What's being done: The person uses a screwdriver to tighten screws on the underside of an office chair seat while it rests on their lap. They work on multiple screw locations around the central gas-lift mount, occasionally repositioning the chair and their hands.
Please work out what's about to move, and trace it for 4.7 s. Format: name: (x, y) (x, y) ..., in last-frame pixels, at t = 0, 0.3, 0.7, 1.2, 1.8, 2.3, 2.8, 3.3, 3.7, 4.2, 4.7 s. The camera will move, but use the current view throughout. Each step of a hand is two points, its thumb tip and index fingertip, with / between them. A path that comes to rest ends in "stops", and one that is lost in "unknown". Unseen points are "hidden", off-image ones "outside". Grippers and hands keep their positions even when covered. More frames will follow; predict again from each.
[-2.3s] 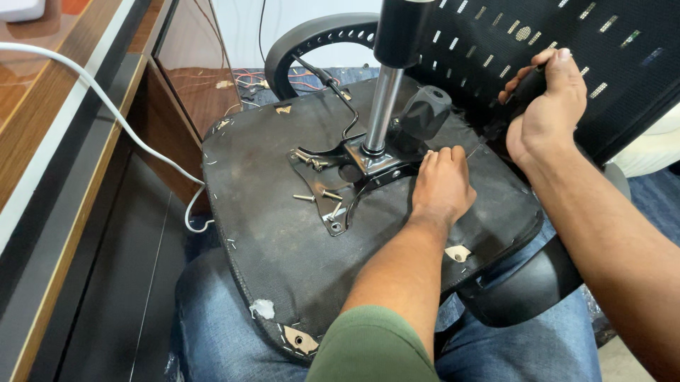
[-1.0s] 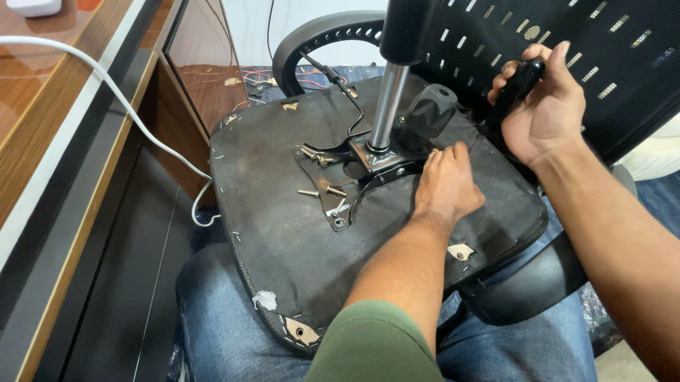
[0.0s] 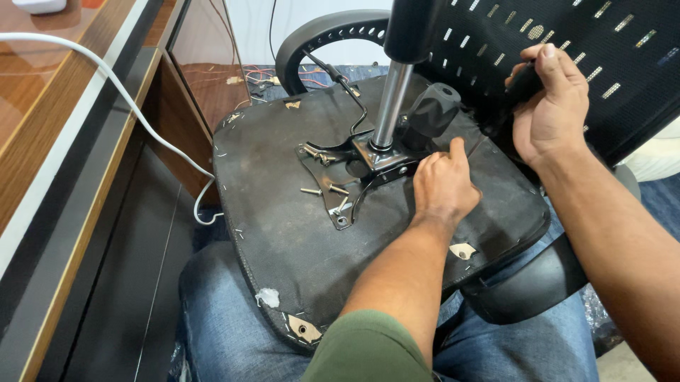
black-handled screwdriver: (507, 104) (509, 102) (510, 104) (511, 107) (511, 109) (511, 106) (511, 102) (508, 105) (510, 106) (510, 108) (514, 117)
left hand: (461, 183)/(456, 143) (464, 169)/(465, 151) (469, 157)/(467, 155) (471, 158)/(468, 154) (461, 178)/(462, 158) (466, 184)/(461, 163) (456, 179)/(457, 165) (461, 183)/(458, 166) (461, 182)/(460, 160) (456, 177)/(458, 165) (456, 179)/(460, 159)
right hand: (549, 49)/(530, 57) (564, 41)/(536, 65) (543, 53)/(531, 55) (515, 78)/(530, 57) (531, 64)/(535, 58) (551, 54)/(536, 56) (561, 53)/(542, 54) (549, 57)/(530, 58) (551, 55)/(535, 66) (575, 43)/(537, 68) (549, 53)/(546, 87)

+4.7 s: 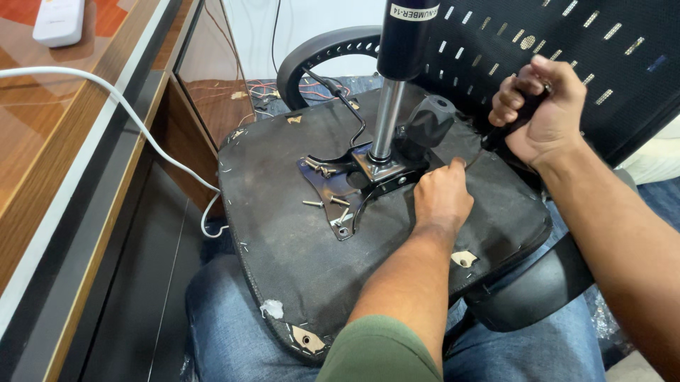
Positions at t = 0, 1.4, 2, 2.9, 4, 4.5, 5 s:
right hand: (541, 60)/(540, 93) (548, 57)/(528, 75) (569, 62)/(540, 72) (561, 53)/(539, 69) (535, 60)/(534, 61) (511, 82)/(530, 62) (522, 66)/(530, 53)

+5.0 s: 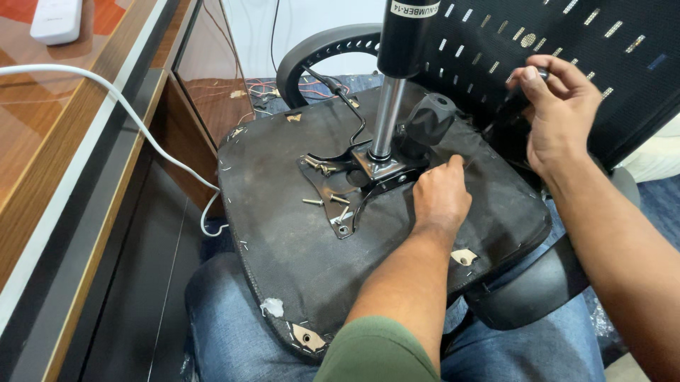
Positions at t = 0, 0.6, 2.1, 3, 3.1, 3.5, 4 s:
right hand: (522, 67)/(531, 54) (554, 56)/(542, 63) (541, 65)/(538, 70) (567, 55)/(545, 76) (559, 60)/(545, 77) (557, 59)/(536, 69) (511, 79)/(524, 71)

